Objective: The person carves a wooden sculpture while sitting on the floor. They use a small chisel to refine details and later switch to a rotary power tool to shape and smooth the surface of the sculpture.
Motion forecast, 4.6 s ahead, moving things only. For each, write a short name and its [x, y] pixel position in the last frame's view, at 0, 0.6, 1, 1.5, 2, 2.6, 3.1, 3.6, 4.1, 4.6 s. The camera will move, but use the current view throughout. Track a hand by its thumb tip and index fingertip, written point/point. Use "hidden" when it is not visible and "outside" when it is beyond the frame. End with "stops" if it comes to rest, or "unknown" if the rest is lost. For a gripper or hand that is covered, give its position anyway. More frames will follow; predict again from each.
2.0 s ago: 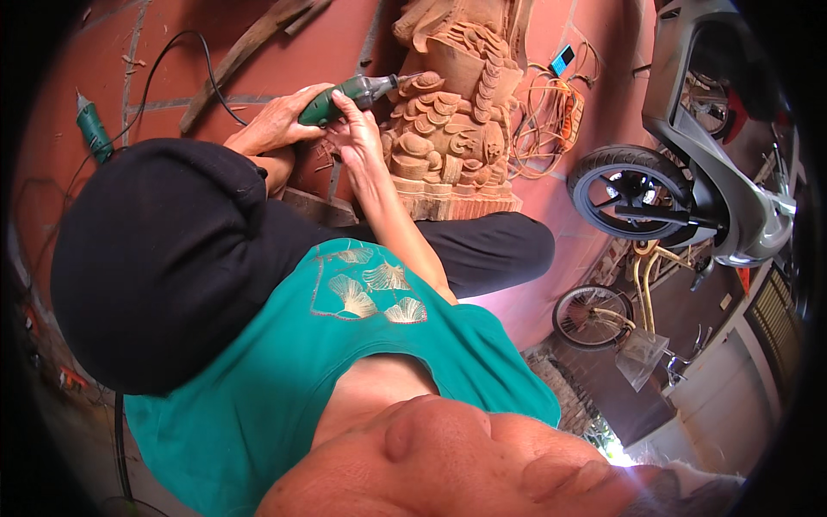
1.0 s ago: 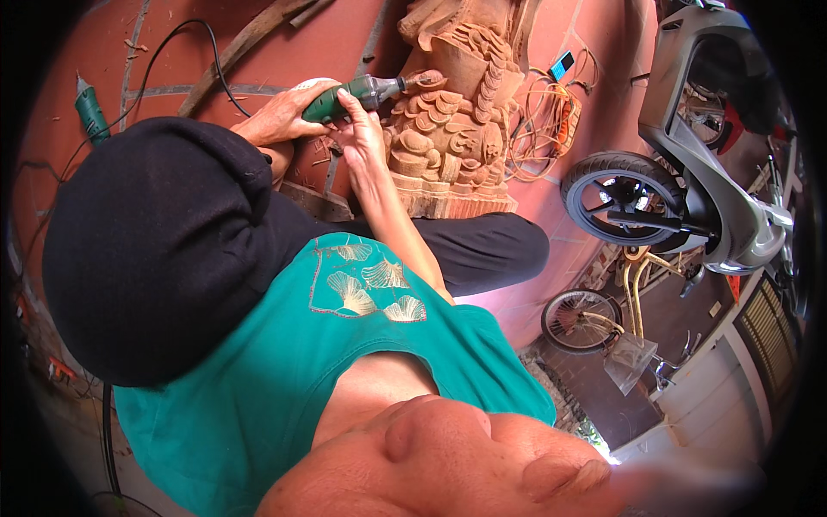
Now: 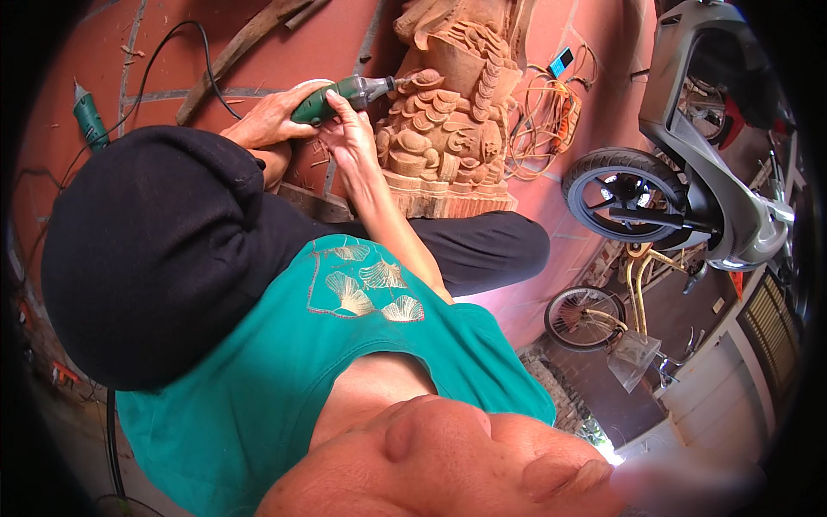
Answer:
green rotary power tool with grey nose: [339, 97] [352, 94] [341, 99] [349, 95] [347, 96] [357, 90] [342, 97] [335, 96] [340, 89] [317, 66]
left hand: [312, 131]/[328, 84] [323, 125]/[338, 80] [315, 131]/[331, 86] [321, 126]/[338, 81] [318, 127]/[336, 80] [329, 121]/[346, 75] [315, 127]/[334, 82] [310, 126]/[328, 81] [311, 121]/[327, 77] [299, 106]/[303, 66]
right hand: [329, 94]/[337, 88] [344, 91]/[349, 89] [332, 96]/[338, 92] [340, 91]/[346, 89] [338, 93]/[344, 89] [351, 87]/[355, 84] [337, 93]/[338, 91] [329, 92]/[334, 87] [334, 85]/[332, 83] [366, 78]/[359, 71]

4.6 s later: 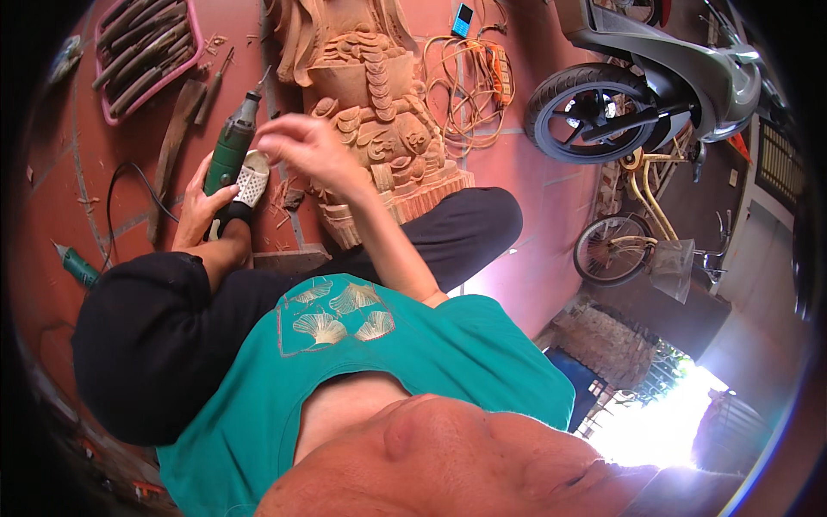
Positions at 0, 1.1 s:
green rotary power tool with grey nose: [233, 146] [212, 133]
left hand: [233, 188]/[223, 151] [221, 167]/[209, 150]
right hand: [261, 143]/[258, 138] [442, 24]/[469, 27]

